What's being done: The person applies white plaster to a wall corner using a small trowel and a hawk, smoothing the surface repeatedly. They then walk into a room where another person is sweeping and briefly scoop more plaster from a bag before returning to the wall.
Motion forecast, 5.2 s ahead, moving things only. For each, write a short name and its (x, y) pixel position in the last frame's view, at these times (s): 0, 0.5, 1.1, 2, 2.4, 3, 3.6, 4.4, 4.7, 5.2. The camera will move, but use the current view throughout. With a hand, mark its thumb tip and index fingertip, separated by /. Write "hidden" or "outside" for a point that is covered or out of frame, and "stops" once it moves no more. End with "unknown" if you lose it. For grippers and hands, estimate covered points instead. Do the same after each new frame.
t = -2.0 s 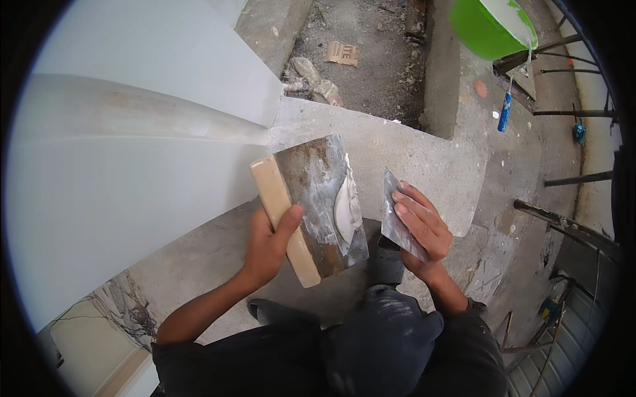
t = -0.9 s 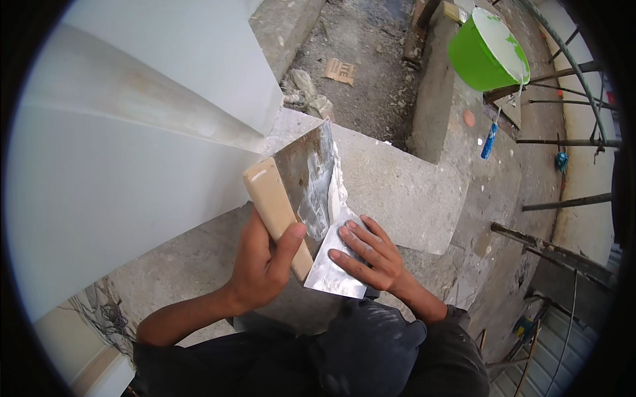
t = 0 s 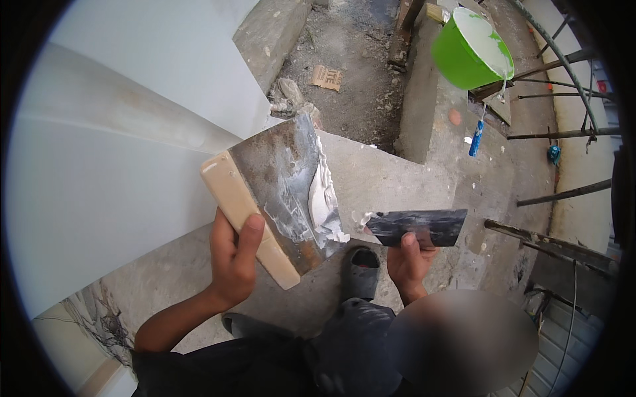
wide plaster scraper with wooden handle: (278, 198) (242, 182) (284, 198) (344, 242) (322, 235) (266, 280) (256, 294) (270, 295) (276, 296) (279, 295)
small flat metal putty blade: (415, 227) (356, 210) (375, 221) (375, 163) (393, 152) (312, 162) (267, 155) (269, 155) (310, 148) (263, 157)
left hand: (250, 214)/(257, 203) (193, 235)/(200, 186) (220, 203)/(258, 187) (303, 210)/(328, 213) (281, 209)/(307, 209) (245, 248)/(266, 250) (237, 268)/(260, 267) (251, 272)/(272, 272) (262, 272)/(281, 270) (264, 270)/(284, 271)
right hand: (408, 235)/(413, 216) (345, 226)/(341, 223) (371, 222)/(372, 214) (369, 177)/(377, 162) (383, 158)/(386, 144) (304, 179)/(301, 166) (274, 172)/(267, 151) (277, 169)/(273, 153) (299, 162)/(295, 163) (269, 170)/(265, 153)

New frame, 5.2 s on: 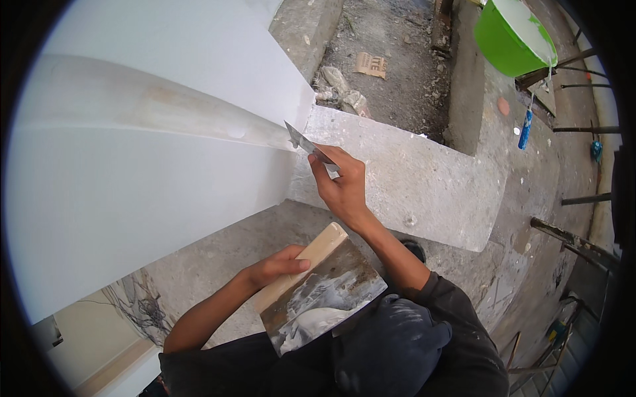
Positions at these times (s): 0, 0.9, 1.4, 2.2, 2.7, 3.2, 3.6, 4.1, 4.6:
wide plaster scraper with wooden handle: (320, 289) (314, 289) (315, 288) (312, 295) (308, 297) (312, 293) (311, 291) (313, 290) (316, 289)
small flat metal putty blade: (308, 147) (290, 138) (287, 141) (264, 155) (267, 156) (301, 143) (290, 137) (278, 147) (273, 145)
left hand: (307, 263)/(327, 265) (300, 268)/(321, 262) (302, 267)/(321, 261) (303, 276)/(318, 277) (303, 278)/(317, 279) (304, 271)/(320, 271) (304, 271)/(321, 271) (306, 269)/(322, 271) (311, 267)/(322, 269)
right hand: (315, 160)/(311, 144) (303, 160)/(296, 138) (300, 161)/(292, 142) (280, 186)/(276, 150) (291, 182)/(280, 154) (325, 162)/(315, 147) (308, 160)/(298, 139) (296, 168)/(282, 140) (301, 155)/(283, 144)

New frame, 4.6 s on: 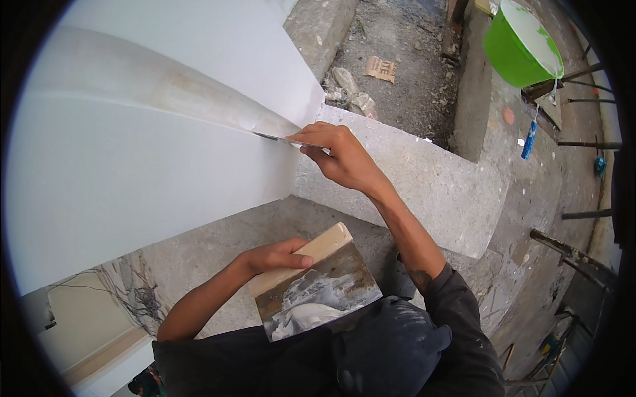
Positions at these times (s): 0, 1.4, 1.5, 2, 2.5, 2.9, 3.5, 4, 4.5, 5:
small flat metal putty blade: (281, 140) (276, 137) (275, 137) (290, 135) (302, 138) (285, 147) (294, 152) (319, 135) (291, 142) (293, 143)
left hand: (311, 262)/(322, 266) (307, 262)/(320, 263) (309, 263)/(323, 263) (308, 263)/(321, 263) (307, 263)/(323, 263) (308, 266)/(323, 263) (322, 258)/(333, 259) (321, 257)/(333, 258) (317, 259)/(331, 258) (321, 256)/(335, 254)
right hand: (308, 151)/(291, 140) (303, 155)/(287, 137) (303, 150)/(287, 138) (309, 140)/(297, 131) (315, 155)/(305, 137) (294, 161)/(293, 138) (311, 169)/(291, 147) (337, 149)/(317, 137) (307, 160)/(296, 136) (310, 151)/(296, 142)

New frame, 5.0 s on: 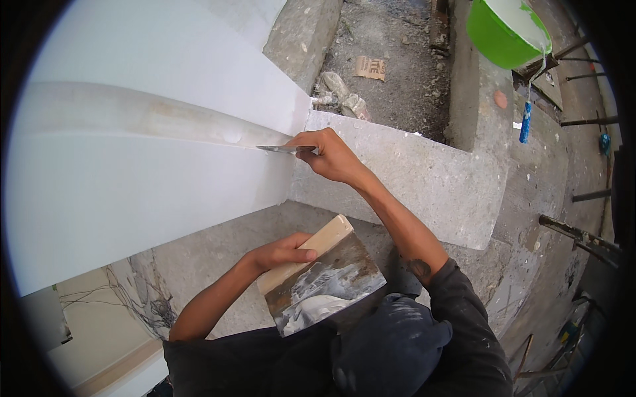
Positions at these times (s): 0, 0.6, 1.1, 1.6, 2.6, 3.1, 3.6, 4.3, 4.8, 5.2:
wide plaster scraper with wooden handle: (321, 276) (318, 276) (317, 278) (313, 269) (325, 233) (324, 262) (334, 272) (339, 278) (324, 233) (327, 222)
small flat metal putty blade: (285, 149) (307, 137) (285, 152) (310, 166) (372, 233) (328, 164) (283, 164) (273, 170) (365, 172) (357, 183)
left hand: (315, 255)/(333, 254) (309, 255)/(325, 252) (310, 256)/(325, 254) (300, 245)/(319, 238) (298, 210)/(326, 208) (302, 232)/(332, 238) (308, 250)/(342, 248) (309, 255)/(347, 251) (293, 208)/(330, 210) (298, 201)/(328, 200)
right hand: (302, 155)/(287, 148) (319, 146)/(309, 138) (303, 157)/(284, 148) (329, 169)/(313, 160) (369, 243)/(355, 237) (332, 179)/(323, 160) (285, 175)/(283, 163) (275, 179)/(269, 163) (354, 187)/(356, 159) (371, 216)/(351, 202)

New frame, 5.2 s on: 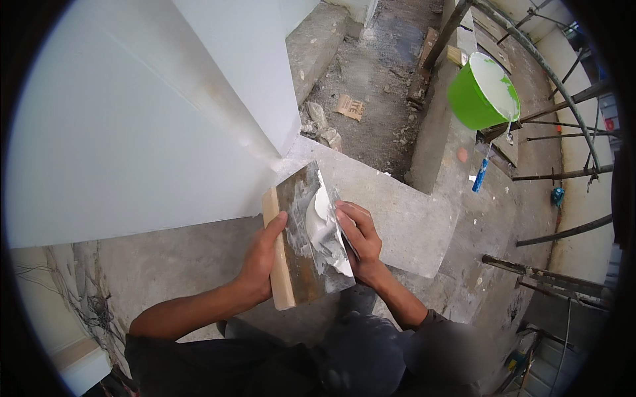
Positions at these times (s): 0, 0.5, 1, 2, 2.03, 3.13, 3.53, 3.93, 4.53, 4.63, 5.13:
wide plaster scraper with wooden handle: (306, 238) (308, 263) (314, 276) (322, 284) (323, 284) (320, 290) (325, 293) (297, 265) (301, 251) (298, 245) (304, 248)
small flat metal putty blade: (339, 206) (376, 202) (298, 169) (257, 167) (259, 167) (240, 148) (246, 148) (344, 164) (343, 214) (361, 209) (364, 218)
left hand: (285, 215)/(307, 219) (300, 229)/(321, 244) (295, 243)/(317, 256) (302, 254)/(322, 257) (303, 254)/(323, 257) (300, 273)/(315, 259) (306, 273)/(320, 260) (278, 236)/(303, 240) (288, 223)/(308, 230) (285, 221)/(309, 228) (290, 225)/(313, 232)
right hand: (344, 238)/(336, 221) (384, 203)/(382, 192) (303, 184)/(303, 165) (265, 178)/(257, 153) (265, 178)/(256, 153) (249, 168)/(246, 137) (258, 160)/(246, 145) (338, 179)/(337, 159) (346, 235)/(341, 212) (358, 224)/(362, 199) (372, 220)/(369, 215)

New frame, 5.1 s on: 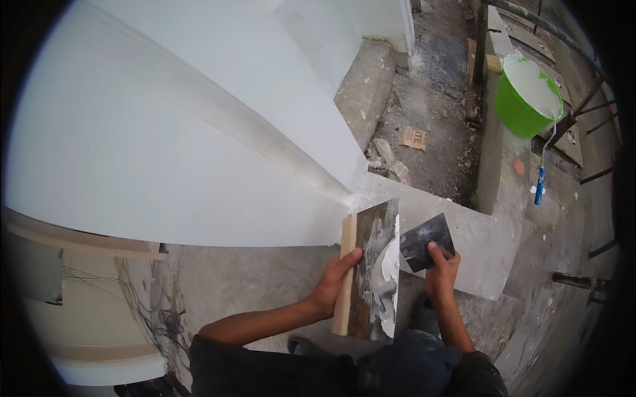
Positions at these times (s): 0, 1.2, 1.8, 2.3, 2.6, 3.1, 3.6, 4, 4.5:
small flat metal putty blade: (426, 243) (447, 244) (442, 270) (434, 264) (429, 265) (438, 261) (454, 228) (404, 139) (301, 49)
left hand: (356, 250)/(377, 256) (366, 241)/(384, 249) (367, 241)/(377, 248) (367, 243)/(376, 248) (367, 244)/(377, 249) (361, 239)/(371, 245) (364, 251)/(375, 258) stops
right hand: (433, 244)/(432, 240) (442, 251)/(440, 250) (437, 298)/(425, 288) (429, 288)/(419, 280) (428, 293)/(413, 282) (448, 283)/(426, 270) (464, 219)/(461, 207) (397, 180)/(374, 166) (314, 106)/(277, 109)

